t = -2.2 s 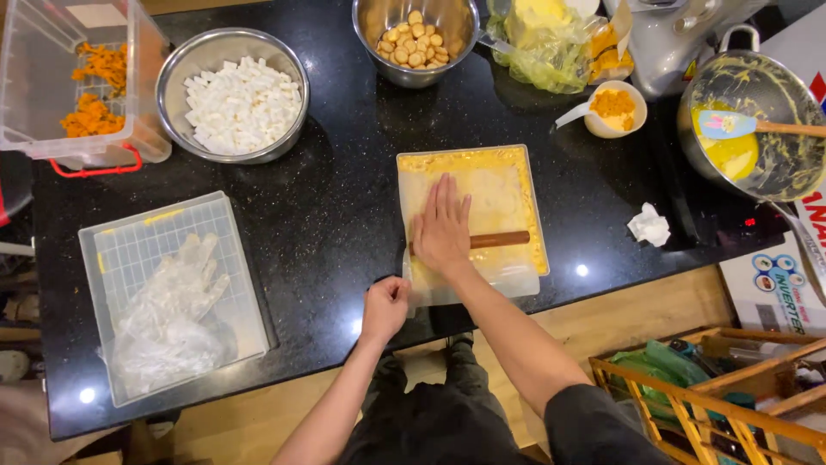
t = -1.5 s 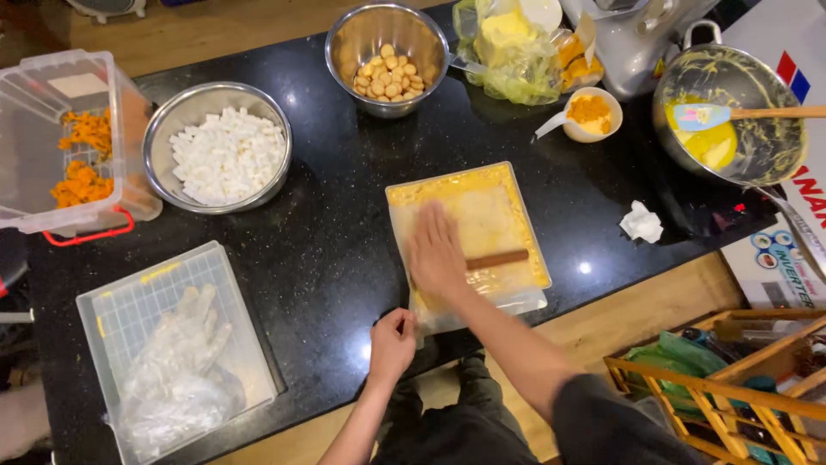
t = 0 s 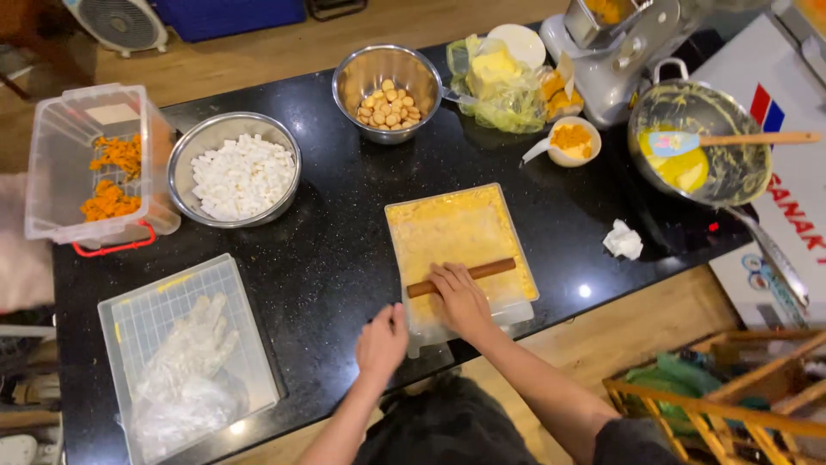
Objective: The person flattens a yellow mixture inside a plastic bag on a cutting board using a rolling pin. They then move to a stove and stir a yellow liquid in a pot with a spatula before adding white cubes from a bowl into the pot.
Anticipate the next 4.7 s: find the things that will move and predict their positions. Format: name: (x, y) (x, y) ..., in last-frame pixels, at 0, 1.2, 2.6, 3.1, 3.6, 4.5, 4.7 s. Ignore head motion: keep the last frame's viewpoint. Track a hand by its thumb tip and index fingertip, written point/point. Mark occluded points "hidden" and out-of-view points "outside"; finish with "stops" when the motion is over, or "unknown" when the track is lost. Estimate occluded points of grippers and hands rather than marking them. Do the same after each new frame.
wooden rolling pin: (461, 276) (573, 298) (545, 312) (538, 266) (429, 162) (307, 317) (302, 317)
translucent plastic sheet: (462, 278) (469, 251) (453, 272) (452, 257) (382, 267) (317, 318) (317, 326)
left hand: (399, 305)/(399, 321) (425, 327)/(419, 313) (417, 313)/(395, 292) (435, 322)/(426, 298) (322, 322)/(330, 325) (300, 365)/(289, 346) (320, 354)/(288, 337)
right hand: (431, 292)/(427, 269) (518, 286)/(535, 289) (511, 303)/(518, 306) (496, 241)/(517, 252) (375, 159)/(391, 150) (301, 317)/(326, 276) (328, 317)/(344, 280)

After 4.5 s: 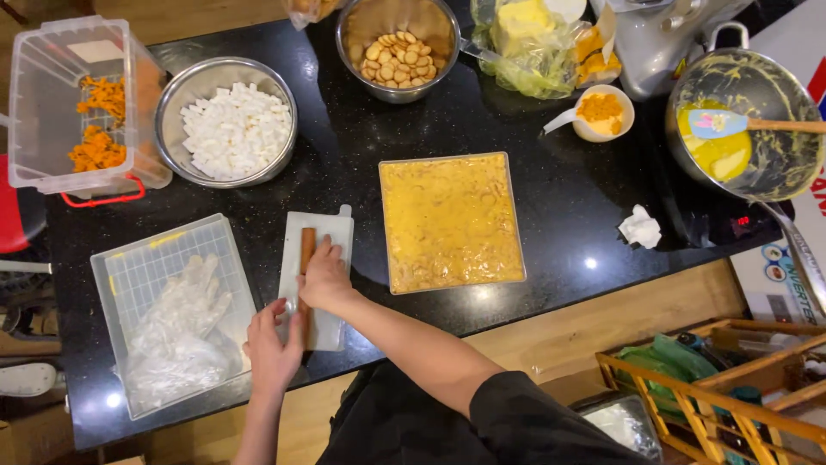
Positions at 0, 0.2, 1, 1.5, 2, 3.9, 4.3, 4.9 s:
wooden rolling pin: (306, 278) (302, 277) (295, 290) (303, 300) stops
square tray of yellow mixture: (450, 221) (450, 221) (448, 215) (446, 213) (453, 214) hidden (377, 158) (50, 150)
clear plastic box with red handle: (85, 108) (85, 108) (85, 108) (85, 108) (85, 108) (85, 108) (104, 108) (216, 117)
left hand: (297, 326)/(286, 306) (318, 316)/(287, 296) (305, 318)/(284, 296) (332, 303)/(323, 284) (411, 276)/(403, 276) (274, 164)/(241, 152) (203, 155)/(173, 149) (332, 285)/(312, 268)
right hand: (300, 278)/(327, 238) (327, 281)/(345, 244) (520, 270)/(532, 261) (522, 265)/(525, 256) (522, 263)/(523, 259) unknown

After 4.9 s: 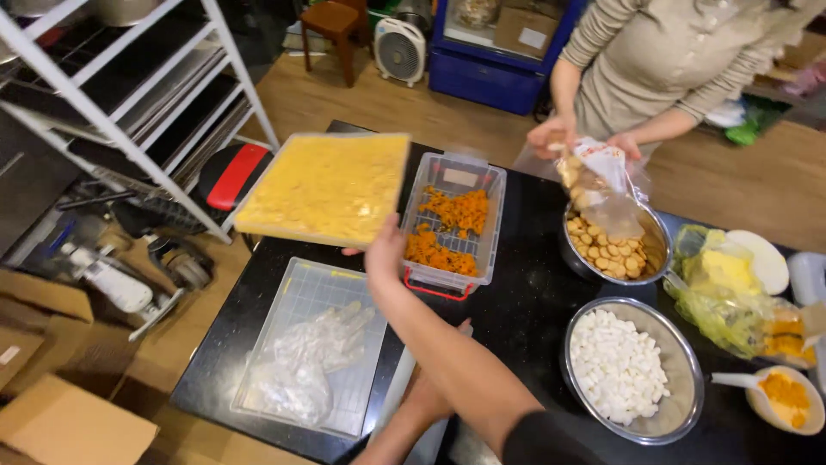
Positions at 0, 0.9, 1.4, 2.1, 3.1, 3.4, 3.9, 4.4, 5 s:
left hand: (470, 416)/(456, 386) (368, 318)/(356, 297) (546, 365)/(534, 340) outside outside outside outside outside outside
right hand: (397, 214)/(365, 217) (418, 305)/(400, 307) outside outside outside outside outside outside outside

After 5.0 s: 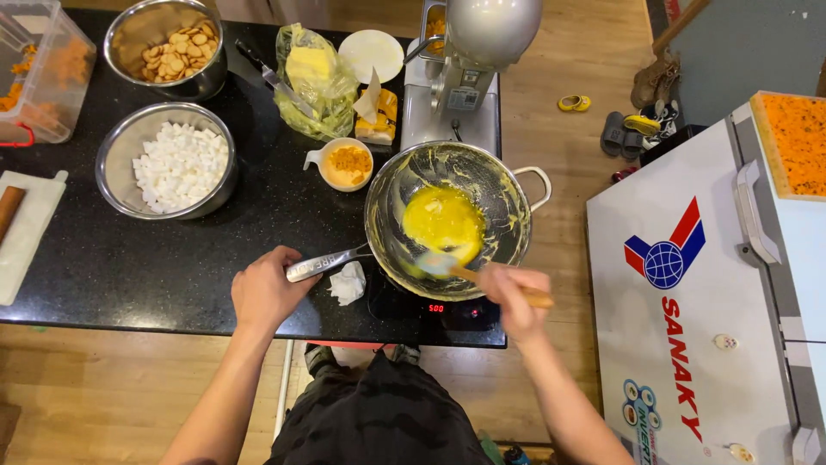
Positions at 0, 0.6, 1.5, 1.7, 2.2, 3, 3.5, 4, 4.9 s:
blue spatula with wooden handle: (484, 279) (478, 272) (502, 268) (493, 245) (483, 243) (509, 264) (480, 290) stops
left hand: (314, 281)/(297, 261) (315, 278)/(303, 260) (312, 278)/(302, 262) (311, 279)/(301, 264) (309, 278)/(304, 264) (307, 280)/(301, 261) (332, 296)/(323, 259) (341, 352)/(358, 324) (334, 435)/(352, 423)
right hand: (491, 270)/(494, 294) (501, 265)/(498, 300) (520, 258)/(520, 290) (516, 243)/(510, 279) (500, 234)/(489, 275) (548, 266)/(542, 288) (537, 421)/(506, 431) outside outside

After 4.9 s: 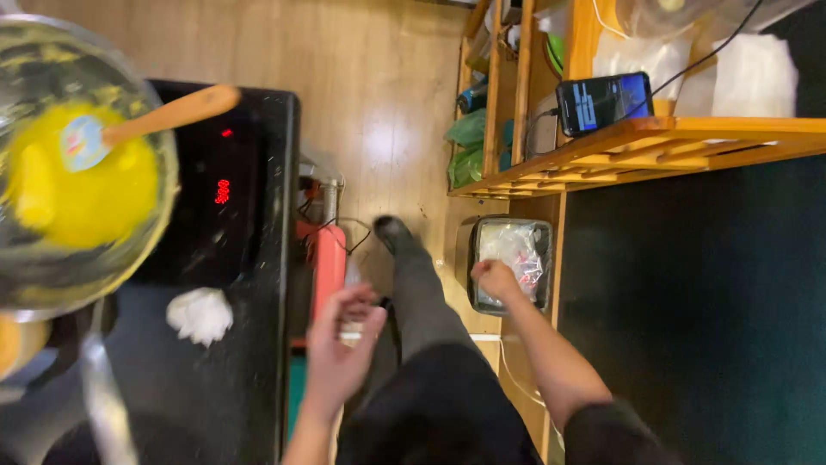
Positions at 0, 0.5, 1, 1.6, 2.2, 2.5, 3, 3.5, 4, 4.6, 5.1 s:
steel pan with long handle: (58, 165) (58, 165) (58, 165) (58, 165) (58, 165) (58, 165) (34, 138) (12, 135) outside outside outside
blue spatula with wooden handle: (150, 123) (150, 123) (150, 123) (150, 123) (150, 123) outside outside outside outside outside outside
clear plastic scrap: hidden (436, 298) (415, 277) hidden hidden hidden hidden hidden hidden hidden hidden
left hand: (377, 311)/(367, 289) (430, 296)/(429, 293) (425, 292)/(424, 289) (436, 287)/(435, 285) (257, 270)/(267, 270) (100, 379)/(71, 378) (142, 330)/(129, 344) (127, 335)/(112, 344) (118, 340)/(103, 346) (78, 371)/(59, 379) (74, 395)/(62, 407)
right hand: (473, 270)/(474, 272) (439, 302)/(442, 300) (426, 271)/(436, 256) (488, 245)/(497, 238) (248, 109)/(241, 91) outside outside outside/(50, 50) outside/(22, 66) (119, 69)/(120, 104) (87, 23)/(106, 70)

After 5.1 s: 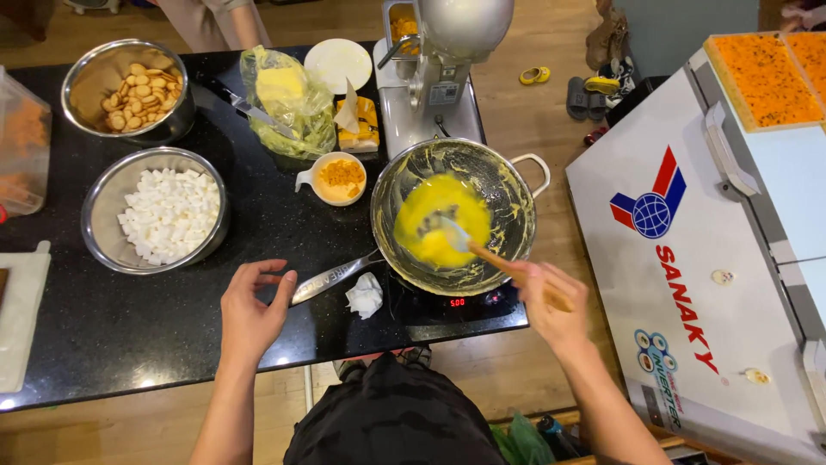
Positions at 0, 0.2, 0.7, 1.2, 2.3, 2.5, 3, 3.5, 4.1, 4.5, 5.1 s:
blue spatula with wooden handle: (501, 265) (506, 242) (502, 236) (506, 235) (506, 237) (492, 234) (520, 240) (494, 235) (502, 252) (490, 220) (520, 215)
right hand: (531, 267)/(507, 269) (528, 247)/(505, 250) (522, 236)/(499, 242) (521, 226)/(503, 241) (525, 229)/(504, 238) (517, 232)/(496, 238) (550, 237)/(521, 243) (524, 232)/(502, 237) (537, 240)/(515, 248) (516, 213)/(495, 218) (540, 208)/(518, 217)

